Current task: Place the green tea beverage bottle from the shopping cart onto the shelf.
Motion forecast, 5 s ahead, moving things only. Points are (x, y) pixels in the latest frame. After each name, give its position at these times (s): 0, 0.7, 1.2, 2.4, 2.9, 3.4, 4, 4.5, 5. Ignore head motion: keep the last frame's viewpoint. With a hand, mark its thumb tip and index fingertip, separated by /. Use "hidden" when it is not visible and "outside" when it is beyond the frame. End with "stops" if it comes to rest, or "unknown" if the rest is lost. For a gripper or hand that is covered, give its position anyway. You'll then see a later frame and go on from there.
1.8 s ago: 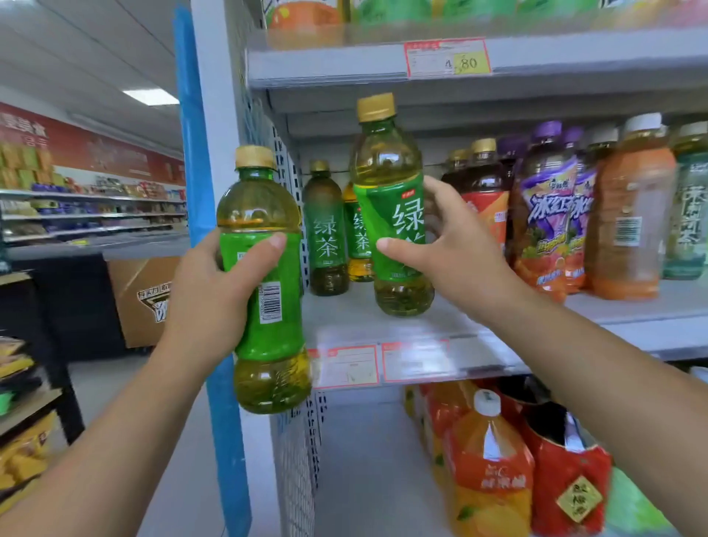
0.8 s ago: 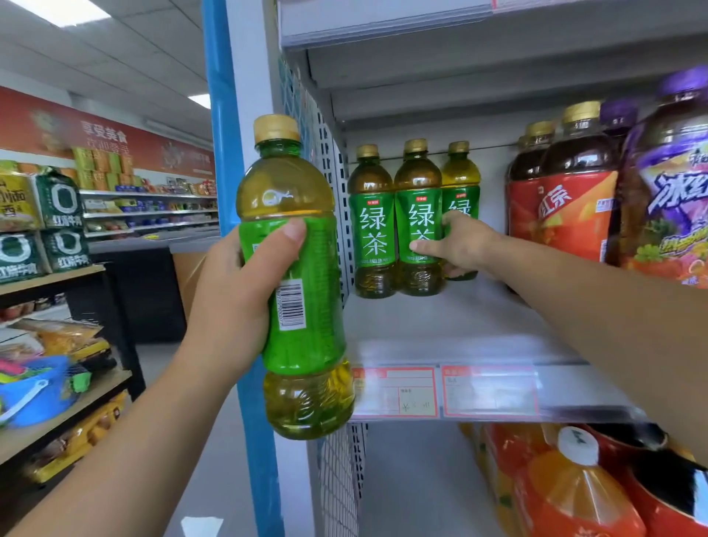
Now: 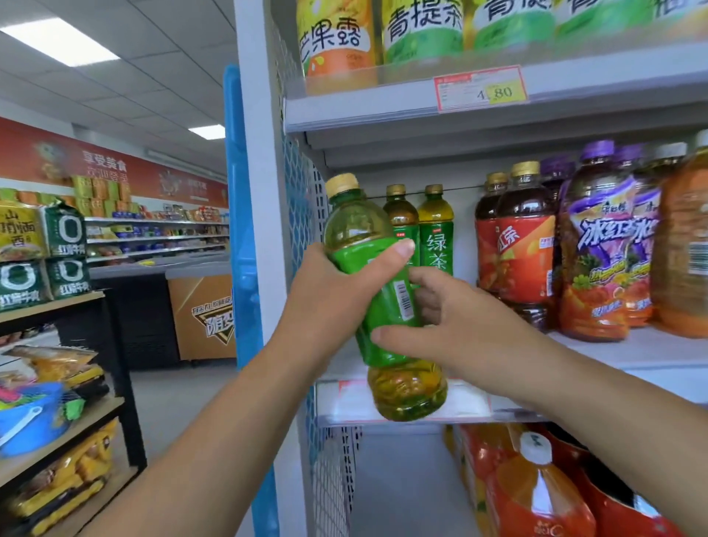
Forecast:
green tea bottle with yellow cap: (382, 299) (433, 258) (443, 255) (442, 249) stops
left hand: (424, 243)/(390, 245) (306, 268)/(273, 218) (285, 264)/(257, 225) (304, 290)/(291, 247) outside outside outside outside outside
right hand: (369, 341)/(372, 297) (428, 291)/(427, 259) (423, 284)/(450, 248) (438, 275)/(448, 268) outside outside outside outside outside

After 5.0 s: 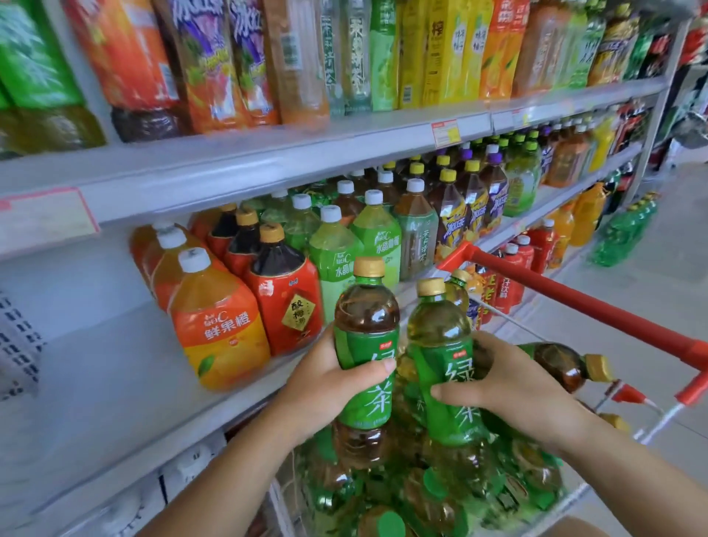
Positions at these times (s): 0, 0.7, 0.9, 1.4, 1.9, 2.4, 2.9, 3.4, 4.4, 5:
dark green tea bottle with yellow cap: (366, 360) hidden hidden hidden outside outside outside outside hidden hidden
green tea bottle with yellow cap: (446, 371) outside outside outside outside stops
green tea bottle with yellow cap: hidden hidden hidden hidden hidden hidden hidden hidden (443, 388) (408, 354)
green tea bottle with yellow cap: (457, 293) (457, 293) (457, 293) (457, 293) (457, 293) (457, 293) (457, 293) (457, 293) (457, 293) (440, 303)
right hand: (428, 393)/(436, 343) outside outside outside outside outside outside outside (446, 337)/(462, 315) (415, 307)/(418, 280)

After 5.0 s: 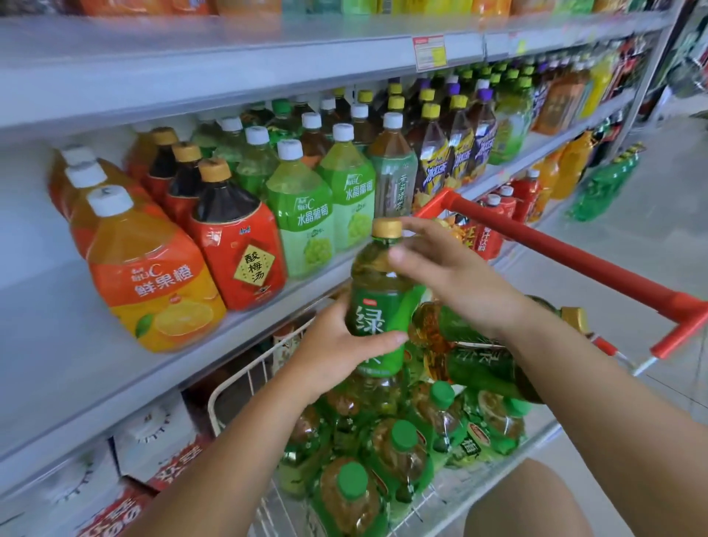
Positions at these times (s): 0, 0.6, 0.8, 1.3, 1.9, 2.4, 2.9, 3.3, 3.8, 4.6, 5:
green tea bottle with yellow cap: (378, 310) (202, 297) (84, 259) hidden hidden hidden hidden hidden hidden hidden hidden
green tea bottle with yellow cap: (404, 269) (400, 264) (349, 217) outside outside outside outside stops
left hand: (408, 336)/(392, 300) (252, 314)/(245, 276) (163, 291)/(153, 242) unknown
right hand: (384, 259)/(390, 228) (377, 273)/(412, 243) (336, 236)/(362, 202) outside outside outside unknown

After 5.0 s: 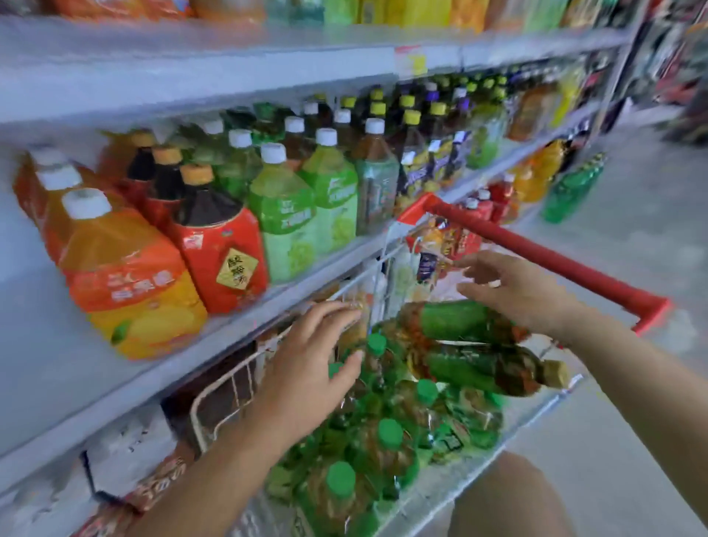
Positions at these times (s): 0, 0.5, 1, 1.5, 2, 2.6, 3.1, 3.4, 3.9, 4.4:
dark green tea bottle with yellow cap: (456, 322) (453, 321) (432, 321) (379, 328) (360, 320) (270, 289) hidden hidden hidden outside
dark green tea bottle with yellow cap: (481, 368) (481, 368) (481, 368) (476, 356) (419, 332) (387, 295) outside hidden outside outside
left hand: (365, 347)/(364, 307) (408, 350)/(403, 302) (437, 363)/(428, 289) (403, 358)/(394, 322) (393, 333)/(383, 306) (305, 299)/(292, 269) unknown
right hand: (452, 288)/(449, 270) (477, 346)/(456, 291) (495, 254)/(463, 261) (498, 374)/(484, 330) (417, 295)/(408, 278) (369, 325)/(373, 279) unknown

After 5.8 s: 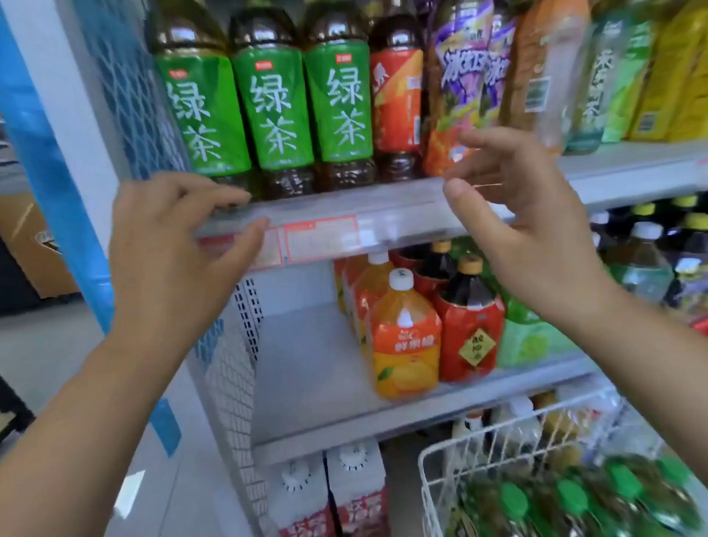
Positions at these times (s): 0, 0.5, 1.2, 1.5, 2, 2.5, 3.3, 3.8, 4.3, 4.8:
wide plum green tea bottle with green cap: (498, 515) (498, 515) (494, 485) (444, 420) (283, 332) (265, 303) (252, 294) stops
wide plum green tea bottle with green cap: (562, 512) (562, 512) (562, 512) (562, 512) (562, 512) (562, 512) (562, 512) (562, 512) (541, 533) (487, 458)
left hand: (264, 217)/(250, 200) (505, 466)/(517, 443) (488, 520)/(482, 417) (455, 465)/(426, 359) (168, 347)/(128, 312) (188, 341)/(157, 309) (188, 341)/(157, 313) (314, 426)/(290, 385) (510, 500)/(505, 439) (501, 499)/(473, 396)
right hand: (448, 184)/(456, 142) (544, 490)/(532, 467) (476, 449)/(469, 423) (430, 500)/(442, 381) (275, 371)/(295, 320) (255, 327)/(283, 295) (253, 315)/(283, 287) (463, 413)/(450, 394) (528, 497)/(551, 486) (490, 407)/(485, 339)

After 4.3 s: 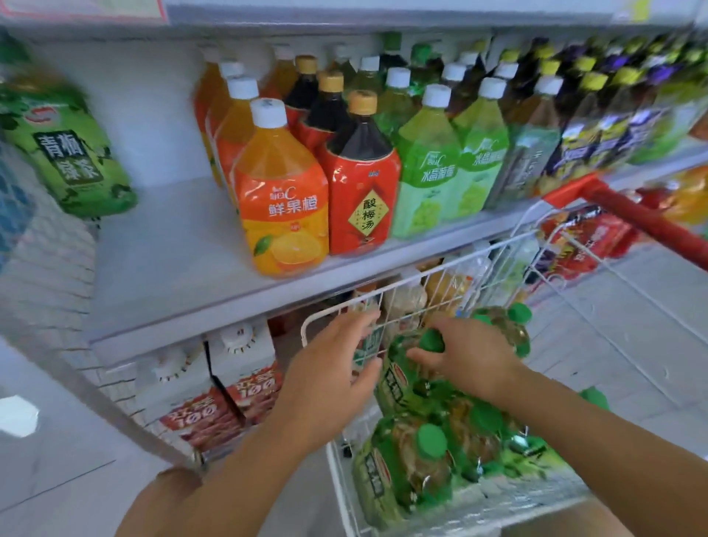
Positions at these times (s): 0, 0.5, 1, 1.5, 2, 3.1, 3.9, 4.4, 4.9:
wide plum green tea bottle with green cap: (412, 374) (360, 313) (132, 220) (163, 178) (155, 150) (148, 135) stops
wide plum green tea bottle with green cap: hidden (433, 359) (433, 359) (433, 359) (433, 359) (433, 359) (433, 359) (458, 358) (382, 283)
left hand: (385, 352)/(386, 299) (368, 350)/(349, 252) outside outside outside outside (255, 319)/(249, 271) (414, 358)/(420, 321) (393, 341)/(369, 250)
right hand: (403, 348)/(424, 336) (353, 247)/(358, 167) (100, 294)/(122, 198) (146, 213)/(192, 165) (148, 170)/(189, 146) (49, 229)/(36, 175) (395, 282)/(380, 265) (451, 328)/(474, 325) (422, 232)/(425, 125)

